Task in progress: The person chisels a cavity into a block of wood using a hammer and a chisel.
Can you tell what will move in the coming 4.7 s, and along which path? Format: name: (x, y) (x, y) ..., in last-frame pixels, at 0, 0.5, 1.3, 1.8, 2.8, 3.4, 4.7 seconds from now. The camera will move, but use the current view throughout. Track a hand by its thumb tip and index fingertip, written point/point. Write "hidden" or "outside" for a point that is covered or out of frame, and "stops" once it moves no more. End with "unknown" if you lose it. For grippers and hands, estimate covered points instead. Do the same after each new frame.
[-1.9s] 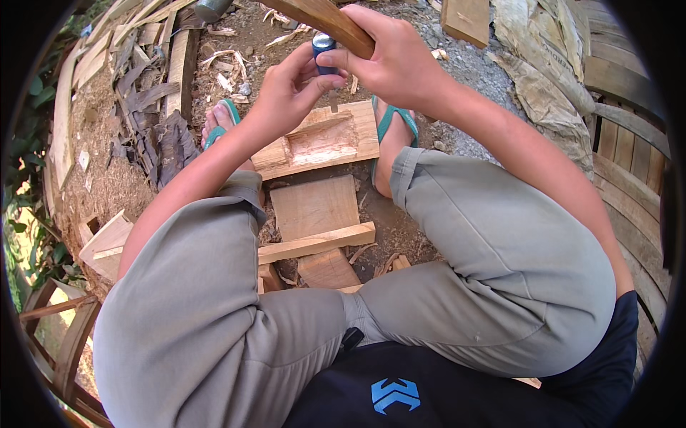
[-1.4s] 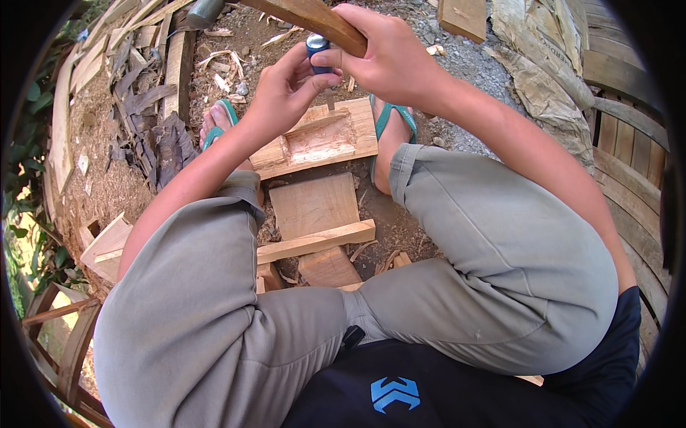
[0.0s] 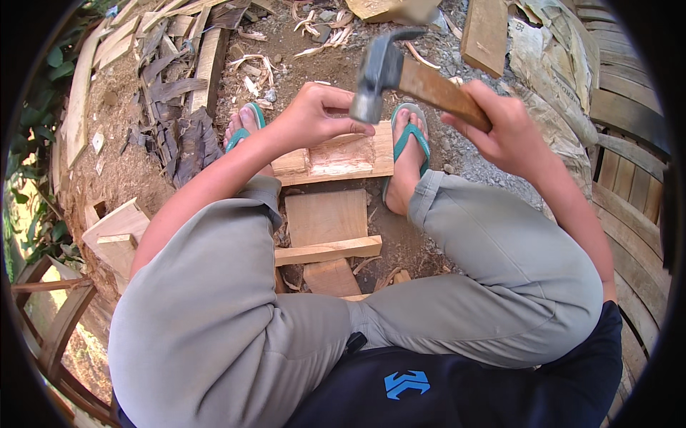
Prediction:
claw hammer with wooden handle: (437, 91) (462, 94) (439, 96) (400, 38) (351, 48) (420, 86) (412, 35)
blue-handled chisel: (349, 116) (358, 113) (346, 97) (339, 87) (359, 106) (357, 110) (327, 77)
left hand: (361, 131)/(368, 112) (357, 130)/(361, 105) (362, 126)/(368, 113) (342, 85)/(343, 71) (358, 117)/(364, 102) (348, 128)/(354, 115) (330, 70)/(329, 61)
right hand: (450, 123)/(457, 101) (469, 123)/(482, 106) (465, 128)/(468, 106) (413, 87)/(428, 72) (365, 111)/(373, 69) (445, 112)/(459, 101) (442, 83)/(429, 64)

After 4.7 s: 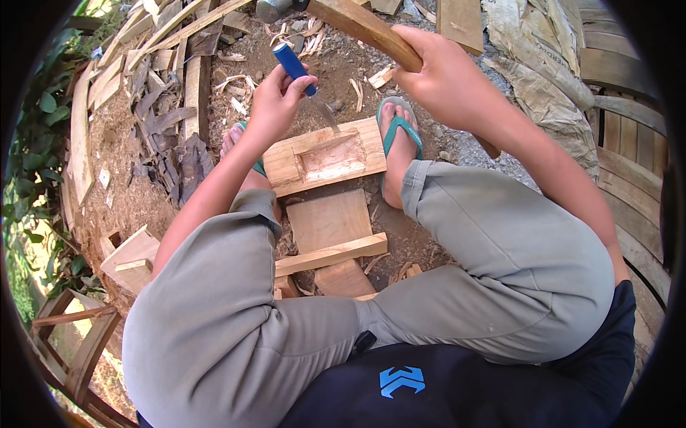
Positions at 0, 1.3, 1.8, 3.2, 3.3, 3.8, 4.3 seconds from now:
claw hammer with wooden handle: (370, 30) (270, 54) (271, 55) (271, 57) (270, 57) (270, 57) (319, 50)
blue-handled chisel: (307, 86) (308, 108) (310, 109) (311, 110) (311, 110) (311, 110) (320, 118)
left hand: (308, 78)/(307, 69) (313, 118)/(314, 106) (315, 117)/(316, 109) (316, 120)/(317, 109) (316, 119)/(316, 109) (317, 121)/(317, 110) (327, 130)/(328, 113)
right hand: (409, 71)/(394, 55) (297, 104)/(292, 62) (301, 105)/(298, 69) (302, 97)/(300, 70) (302, 98)/(300, 70) (303, 101)/(300, 70) (350, 95)/(364, 58)

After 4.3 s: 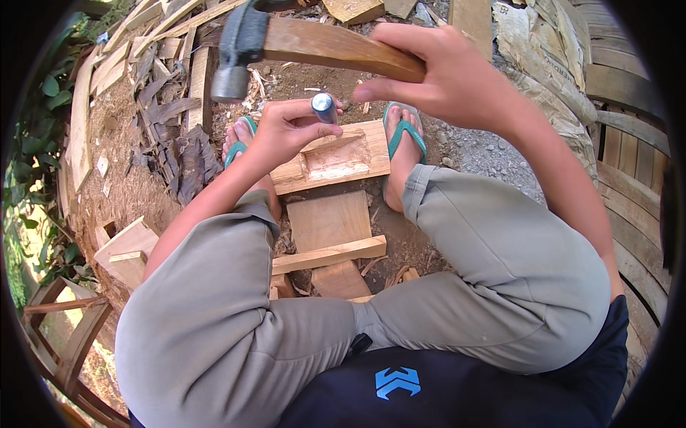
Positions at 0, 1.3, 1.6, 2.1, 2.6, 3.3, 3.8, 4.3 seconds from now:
claw hammer with wooden handle: (338, 48) (401, 53) (385, 52) (373, 48) (341, 35) (296, 56) stops
blue-handled chisel: (328, 117) (334, 111) (331, 110) (327, 89) (322, 105) stops
left hand: (334, 130)/(337, 113) (339, 123)/(343, 110) (336, 121)/(340, 109) (329, 88)/(329, 77) (331, 115)/(333, 99) (324, 119)/(328, 104) stops
right hand: (367, 96)/(381, 61) (438, 104)/(438, 77) (426, 103)/(423, 82) (411, 88)/(401, 74) (331, 88)/(333, 45) (316, 100)/(314, 65) stops

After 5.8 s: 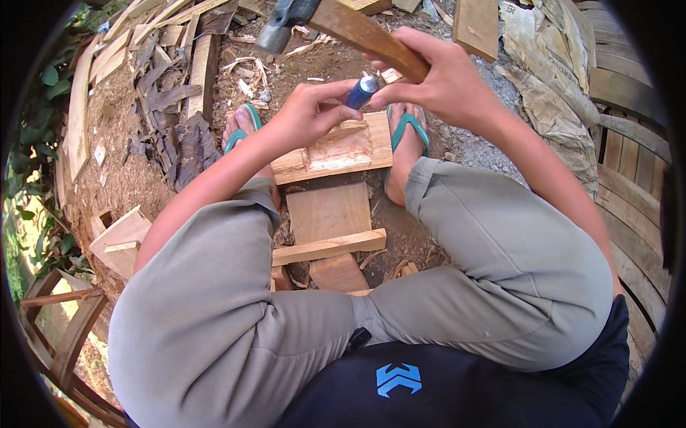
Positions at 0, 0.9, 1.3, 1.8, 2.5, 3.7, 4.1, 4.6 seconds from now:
claw hammer with wooden handle: (370, 37) (411, 83) (429, 35) (420, 44) (342, 24) (344, 37) stops
blue-handled chisel: (355, 102) (341, 108) (338, 97) (325, 82) (340, 87) stops
left hand: (355, 113)/(362, 98) (343, 115)/(346, 100) (339, 105)/(344, 92) (331, 84)/(335, 68) (344, 98)/(349, 75) (342, 97)/(350, 74) (344, 99)/(352, 75) (346, 101)/(352, 79)
right hand: (381, 90)/(385, 54) (424, 114)/(439, 107) (423, 86)/(442, 87) (411, 73)/(435, 79) (343, 85)/(360, 55) (341, 79)/(349, 50) stops

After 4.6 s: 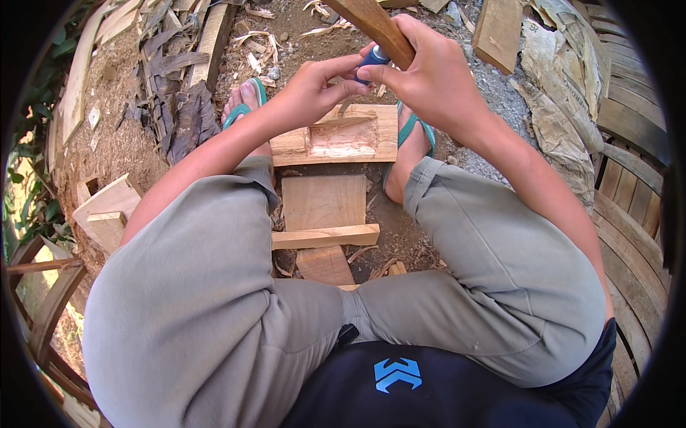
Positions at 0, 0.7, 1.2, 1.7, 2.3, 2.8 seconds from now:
claw hammer with wooden handle: (377, 24) (379, 28) (380, 29) (391, 30) (416, 33) (454, 18)
left hand: (360, 88)/(369, 68) (359, 87)/(370, 63) (360, 87)/(369, 64) (363, 87)/(373, 70) (377, 79)/(382, 61) (369, 88)/(365, 79)
right hand: (366, 67)/(376, 41) (363, 69)/(374, 43) (362, 69)/(374, 41) (369, 65)/(394, 43) (384, 55)/(404, 35) (414, 29)/(430, 32)

